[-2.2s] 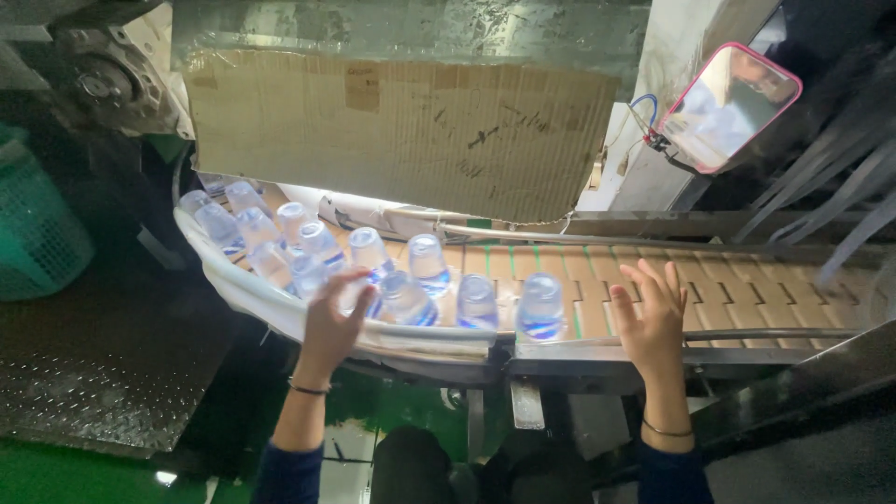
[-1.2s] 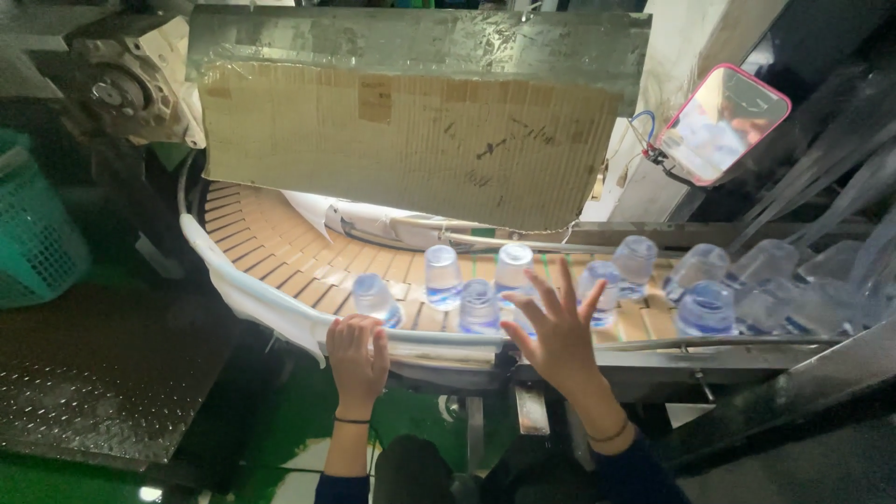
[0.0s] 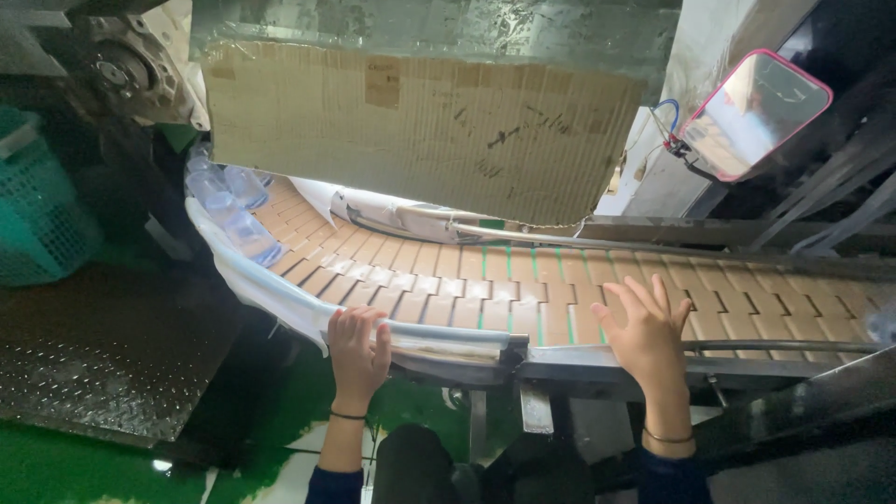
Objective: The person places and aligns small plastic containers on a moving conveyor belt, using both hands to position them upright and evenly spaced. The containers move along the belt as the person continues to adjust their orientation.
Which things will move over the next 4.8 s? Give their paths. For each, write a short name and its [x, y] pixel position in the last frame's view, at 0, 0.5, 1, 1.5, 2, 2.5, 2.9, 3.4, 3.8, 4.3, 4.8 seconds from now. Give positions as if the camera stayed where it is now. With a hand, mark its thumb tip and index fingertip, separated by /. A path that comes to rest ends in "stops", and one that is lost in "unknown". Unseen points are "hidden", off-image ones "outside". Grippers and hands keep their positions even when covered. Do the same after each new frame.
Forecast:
clear plastic water cup with blue lid: hidden hidden hidden [326, 275] [472, 281] [400, 287] [534, 295] [534, 295] hidden hidden hidden
left hand: [388, 324]/[386, 316] [413, 299]/[395, 277] [315, 274]/[300, 262] [348, 278]/[319, 253] [466, 279]/[432, 240] [405, 272]/[391, 254] [389, 286]/[381, 269] [333, 267]/[300, 254] [390, 308]/[392, 289] [278, 263]/[251, 250] [416, 315]/[415, 299]
right hand: [592, 305]/[606, 290] [593, 301]/[608, 284] [622, 292]/[644, 268] [626, 293]/[645, 273] [625, 297]/[643, 277] [623, 298]/[639, 280] [621, 297]/[635, 282] [620, 301]/[630, 285] [622, 300]/[632, 286] [627, 297]/[638, 281] [550, 343]/[549, 308]

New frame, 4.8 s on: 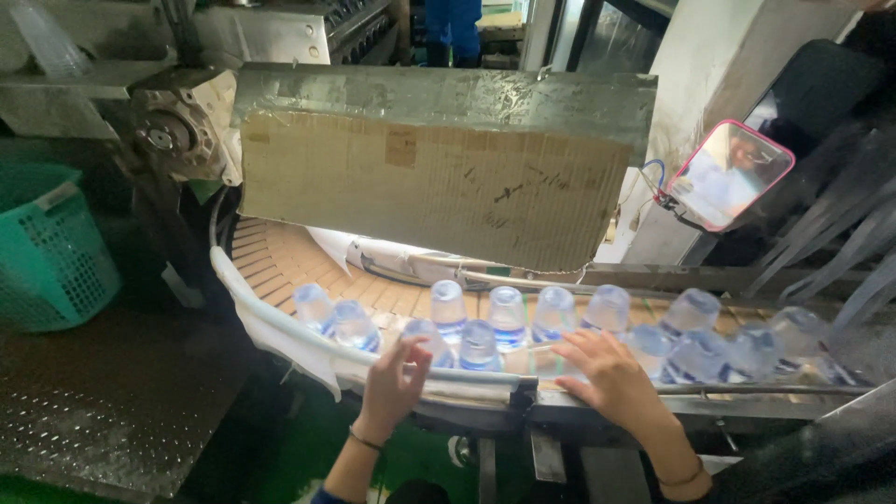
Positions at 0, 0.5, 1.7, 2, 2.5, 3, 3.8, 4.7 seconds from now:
clear plastic water cup with blue lid: [540, 360] [739, 323] hidden hidden hidden hidden hidden hidden
clear plastic water cup with blue lid: hidden hidden hidden hidden hidden [340, 305] [435, 305] hidden
left hand: [428, 356]/[426, 341] [439, 373]/[435, 370] [371, 321]/[347, 306] [445, 362]/[442, 341] [337, 333]/[315, 322] [338, 302]/[327, 288] [449, 312]/[433, 283] [394, 360]/[393, 363]
right hand: [557, 385]/[554, 350] [709, 323]/[772, 311] [599, 360]/[608, 372] [600, 361]/[607, 372] [605, 362]/[612, 382] [607, 364]/[616, 389] stops

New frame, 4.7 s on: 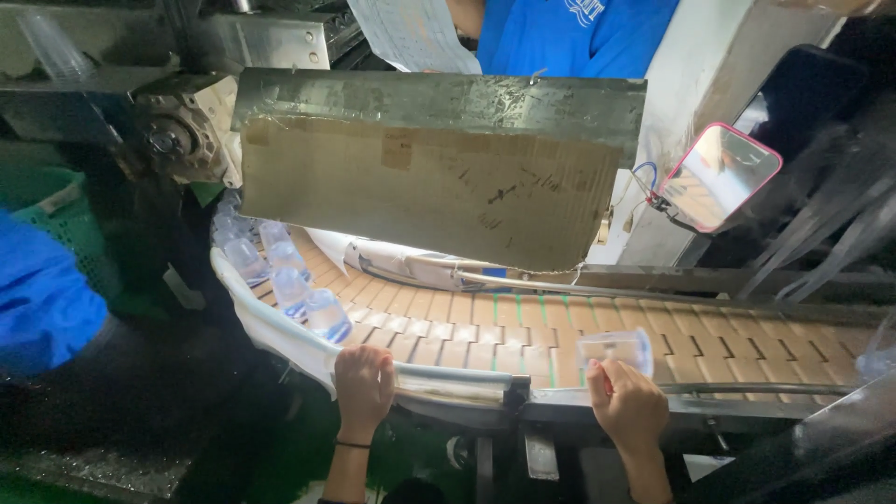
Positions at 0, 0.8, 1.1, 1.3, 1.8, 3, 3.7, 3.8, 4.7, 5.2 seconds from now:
clear plastic water cup with blue lid: hidden hidden hidden [314, 314] [453, 322] hidden hidden hidden hidden hidden
left hand: [388, 358]/[387, 362] [389, 356]/[389, 357] [345, 339]/[340, 333] [306, 315]/[289, 306] [444, 314]/[428, 283] [313, 301]/[284, 291] [396, 365]/[394, 363] [396, 363]/[394, 362] [401, 370]/[397, 361] [400, 370]/[396, 362]
right hand: [597, 366]/[605, 390] [598, 365]/[605, 388] [597, 364]/[605, 390] [598, 365]/[607, 393] [599, 368]/[607, 393] [598, 368]/[609, 395] [599, 367]/[607, 396] [600, 367]/[606, 390] [459, 376]/[466, 368] [515, 353]/[535, 362]

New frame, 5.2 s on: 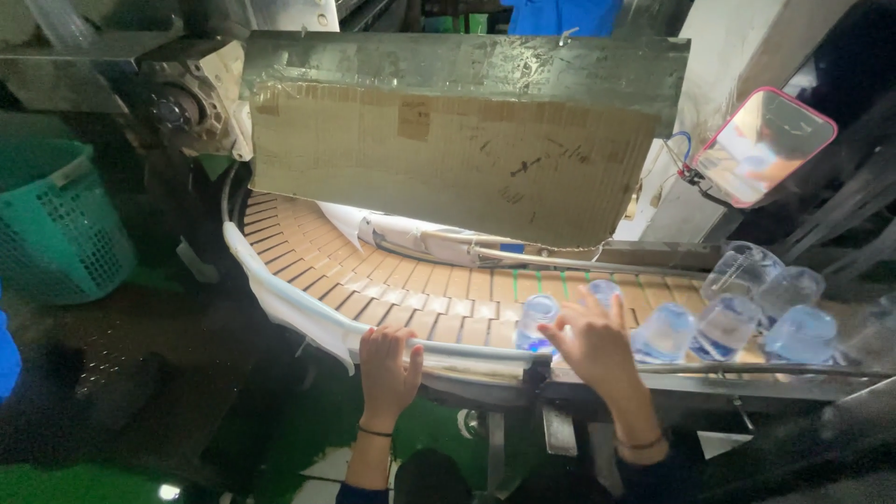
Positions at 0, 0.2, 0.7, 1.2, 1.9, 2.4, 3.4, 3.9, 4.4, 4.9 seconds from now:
left hand: [419, 347]/[415, 338] [420, 346]/[415, 337] [417, 347]/[413, 340] [415, 344]/[413, 336] [428, 320]/[428, 304] [395, 297]/[380, 280] [424, 335]/[424, 337] [424, 337]/[423, 342] [405, 314]/[393, 304] [320, 267]/[319, 264]
right hand: [537, 331]/[557, 340] [639, 325]/[639, 326] [591, 336]/[592, 322] [628, 341]/[639, 356] [650, 345]/[654, 372] [649, 346]/[656, 375] [649, 343]/[653, 370] [648, 343]/[650, 366] [649, 345]/[652, 369] [648, 348]/[656, 377]

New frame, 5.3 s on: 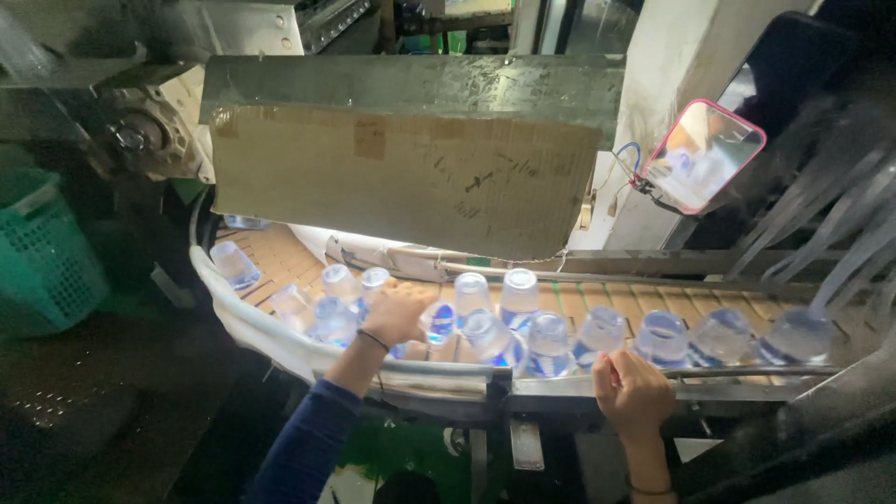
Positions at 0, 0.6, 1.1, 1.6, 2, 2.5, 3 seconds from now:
clear plastic water cup with blue lid: [431, 321] [316, 277] [344, 295] [412, 304] [510, 326] [510, 326] hidden
left hand: [426, 338]/[434, 300] [314, 268]/[317, 256] [418, 309]/[419, 277] [414, 309]/[408, 309] [332, 332]/[301, 309] [394, 358]/[398, 339] [280, 338]/[262, 325]

